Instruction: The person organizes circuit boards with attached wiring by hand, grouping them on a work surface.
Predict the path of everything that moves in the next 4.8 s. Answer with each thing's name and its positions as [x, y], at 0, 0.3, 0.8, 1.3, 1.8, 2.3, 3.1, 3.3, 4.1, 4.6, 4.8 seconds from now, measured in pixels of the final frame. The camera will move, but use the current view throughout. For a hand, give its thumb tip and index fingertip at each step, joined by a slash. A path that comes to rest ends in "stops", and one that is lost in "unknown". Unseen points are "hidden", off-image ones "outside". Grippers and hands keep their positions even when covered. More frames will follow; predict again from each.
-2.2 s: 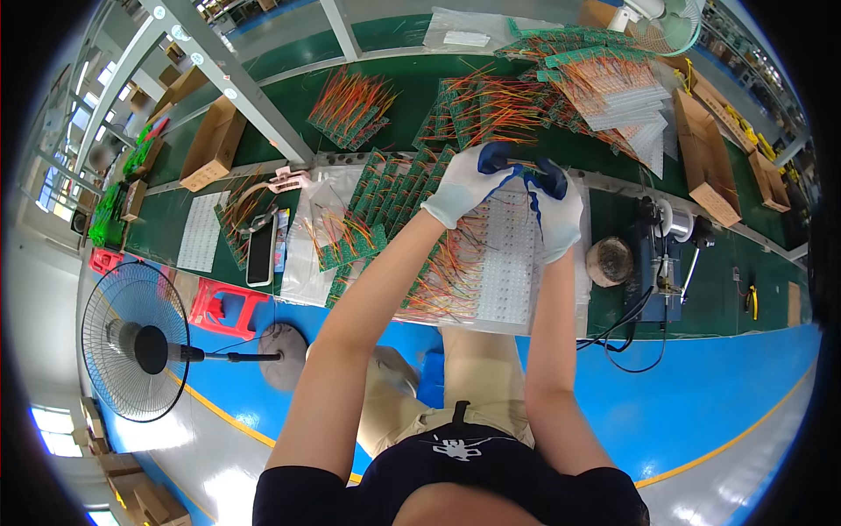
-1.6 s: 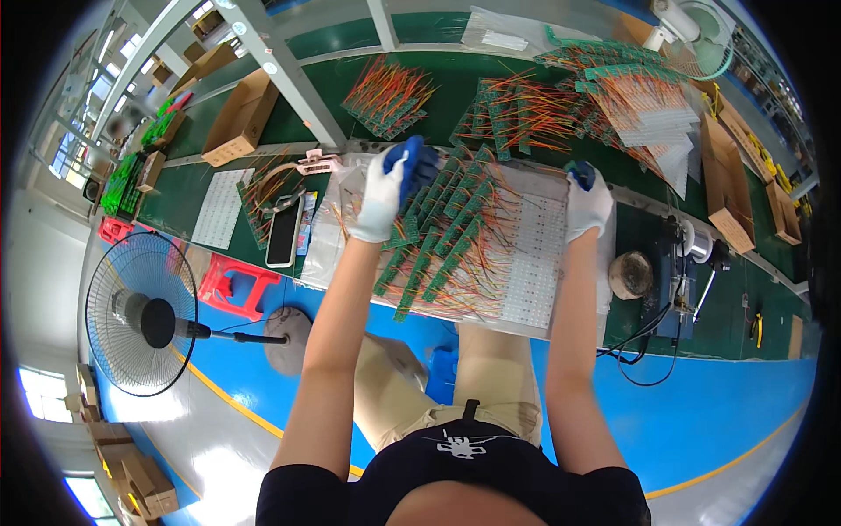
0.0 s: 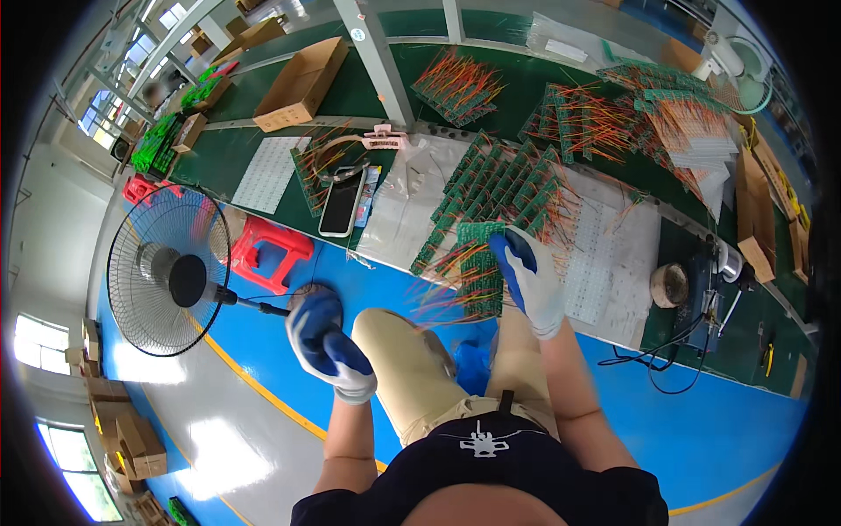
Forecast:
green circuit board strip with wires: [490, 270] [474, 298] [457, 272] [422, 150] [431, 134] [448, 176] [423, 180] [424, 182] [482, 227] [497, 242] [495, 249]
green circuit board strip with wires: [469, 270] [450, 300] [440, 266] [412, 152] [419, 137] [431, 184] [413, 181] [411, 184] [416, 217] [415, 229] [409, 242]
left hand: [363, 329]/[341, 292] [451, 300]/[447, 265] [440, 267]/[431, 241] [416, 157]/[408, 162] [418, 143]/[415, 143] [440, 199]/[440, 177] [431, 191]/[421, 175] [434, 199]/[421, 175] [423, 216]/[403, 196] [417, 239]/[402, 226] [429, 254]/[402, 237]
right hand: [505, 253]/[509, 229] [475, 296]/[479, 267] [461, 262]/[458, 232] [424, 153]/[429, 145] [439, 136]/[439, 122] [471, 191]/[460, 169] [455, 192]/[437, 166] [454, 200]/[438, 176] [492, 218]/[498, 228] [509, 230]/[516, 241] [509, 237]/[519, 245]

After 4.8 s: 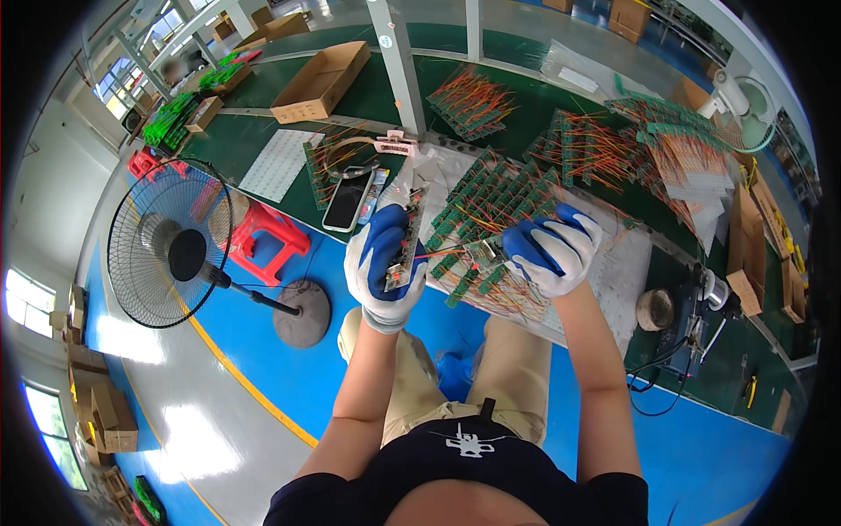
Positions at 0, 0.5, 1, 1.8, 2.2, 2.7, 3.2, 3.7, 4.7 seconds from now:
green circuit board strip with wires: [486, 254] [470, 257] [460, 261] [468, 299] [503, 318] [497, 314] [500, 294] [509, 296] [510, 288]
green circuit board strip with wires: [407, 241] [395, 261] [440, 325] [404, 319] [424, 343] [418, 342] [435, 332] [436, 342] [439, 343]
left hand: [424, 253]/[402, 233] [424, 269]/[396, 220] [404, 297]/[439, 285] [448, 323]/[420, 277] [460, 350]/[451, 352] [448, 354]/[447, 355] [457, 336]/[472, 347] [460, 346]/[480, 358] [465, 347]/[477, 359]
right hand: [501, 244]/[509, 250] [493, 244]/[499, 249] [494, 251]/[504, 251] [498, 299]/[499, 284] [522, 293]/[558, 288] [505, 310]/[548, 271] [482, 370]/[484, 300] [483, 375]/[485, 327] [512, 373]/[507, 327]

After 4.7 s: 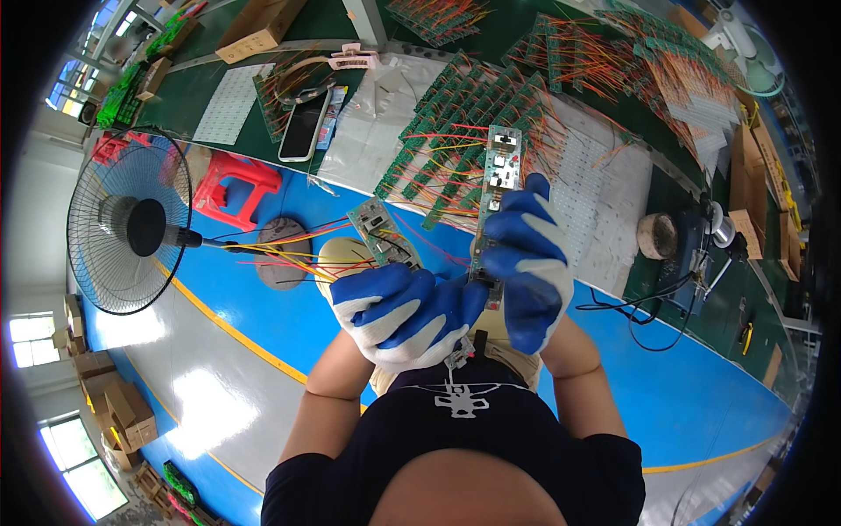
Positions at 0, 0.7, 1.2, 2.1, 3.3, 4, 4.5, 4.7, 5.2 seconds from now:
green circuit board strip with wires: [495, 210] [540, 254] [642, 163] [646, 157] stops
green circuit board strip with wires: [413, 280] [457, 268] [421, 234] [485, 216] hidden hidden hidden hidden hidden
left hand: [445, 282]/[460, 297] [500, 286]/[505, 236] [404, 216]/[418, 191] [473, 193]/[485, 169] [309, 253]/[331, 220] [278, 320]/[295, 295] [285, 318]/[303, 296] stops
right hand: [503, 316]/[495, 260] [534, 265]/[551, 228] [625, 185]/[632, 173] [497, 259]/[505, 212] [608, 84]/[629, 77] [450, 21]/[451, 29] [467, 16]/[464, 22] [466, 23]/[461, 27] [457, 9]/[460, 15]

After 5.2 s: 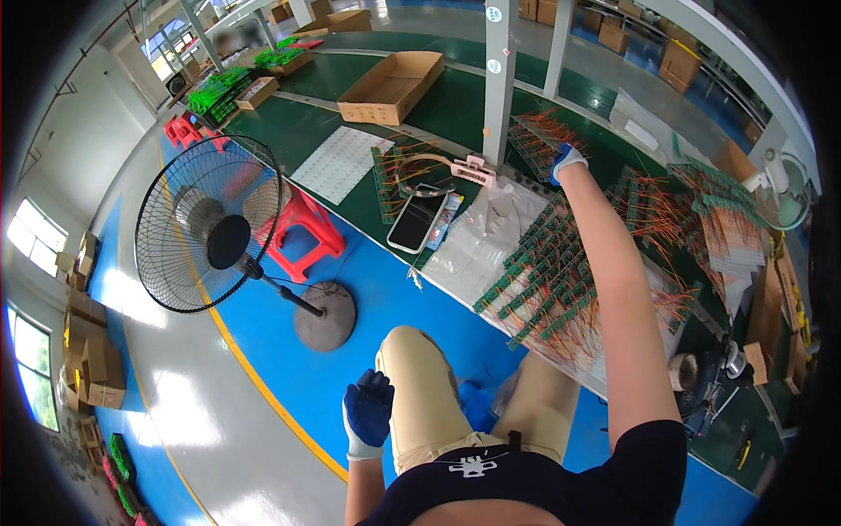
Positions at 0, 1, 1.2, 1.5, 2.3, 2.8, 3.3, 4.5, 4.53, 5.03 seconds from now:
green circuit board panel with orange wires: [544, 142] [560, 160] [536, 252] [515, 354] [506, 329] [485, 302] [486, 303] [407, 327] [396, 334] [477, 313]
left hand: [350, 386]/[372, 373] [362, 370]/[369, 343] [376, 341]/[377, 302] [496, 334]/[488, 268] [504, 335]/[498, 311] [488, 307]/[477, 286] [476, 297]/[469, 279] [357, 321]/[374, 304] [349, 330]/[365, 311] [444, 298]/[446, 277]
right hand: [564, 142]/[565, 149] [602, 156]/[608, 110] [584, 234]/[563, 161] [551, 328]/[505, 242] [528, 336]/[522, 304] [513, 308]/[511, 264] [514, 318]/[509, 277] [690, 188]/[682, 176] [684, 184]/[676, 171] [483, 301]/[463, 249]

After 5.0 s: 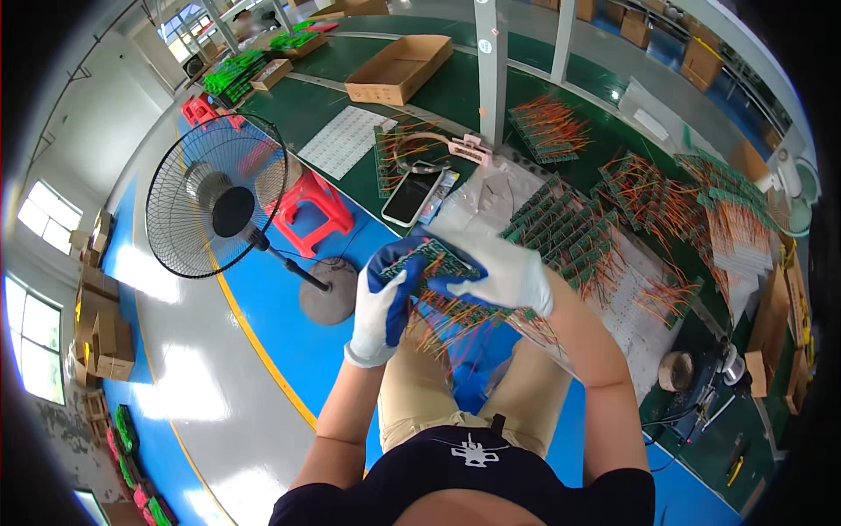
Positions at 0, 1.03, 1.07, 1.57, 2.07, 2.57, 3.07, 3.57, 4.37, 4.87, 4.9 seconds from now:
green circuit board panel with orange wires: [440, 279] [451, 250] [451, 249] [458, 255] [452, 249] [414, 238] [360, 313] [440, 279] [441, 248] [439, 231] [443, 230]
green circuit board strip with orange wires: hidden hidden hidden hidden hidden [587, 183] [633, 177] hidden hidden hidden hidden
left hand: [415, 265]/[421, 247] [441, 247]/[437, 233] [442, 245]/[438, 231] [433, 240]/[435, 222] [430, 229]/[432, 218] [361, 237]/[379, 220] [308, 311]/[323, 287] [411, 256]/[418, 242] [431, 255]/[429, 239] [423, 237]/[423, 225] [424, 236]/[426, 223]
right hand: [451, 270]/[435, 219] [475, 257]/[475, 236] [474, 254]/[475, 231] [484, 267]/[479, 241] [478, 258]/[484, 227] [567, 206]/[574, 185] [676, 175]/[673, 166] [447, 265]/[433, 229] [453, 256]/[459, 240] [451, 237]/[453, 223] [455, 237]/[452, 221]

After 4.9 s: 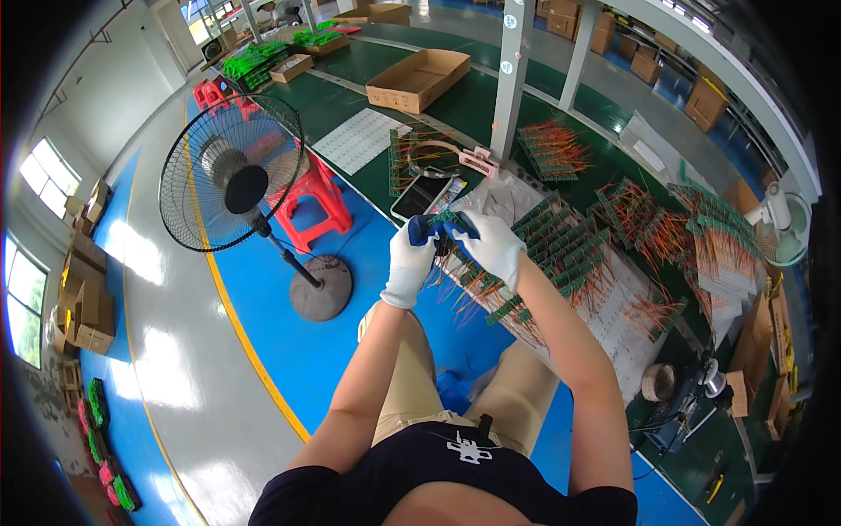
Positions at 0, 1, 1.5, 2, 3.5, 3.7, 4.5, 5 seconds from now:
green circuit board panel with orange wires: [447, 229] [436, 217] [460, 234] [453, 222] [369, 286] [404, 276] [410, 292] [438, 287]
green circuit board strip with orange wires: hidden hidden hidden hidden [655, 209] [630, 192] [644, 205] [640, 191]
left hand: [429, 233]/[431, 221] [443, 236]/[437, 226] [451, 248]/[448, 227] [459, 249]/[449, 227] [358, 287]/[362, 279] [397, 277]/[398, 265] [402, 292]/[404, 284] [430, 300]/[427, 285]
right hand: [458, 235]/[456, 221] [459, 242]/[467, 232] [476, 231]/[473, 216] [478, 251]/[475, 238] [668, 203]/[651, 177] [669, 197]/[653, 174] [646, 221]/[650, 220] [627, 195]/[641, 184]

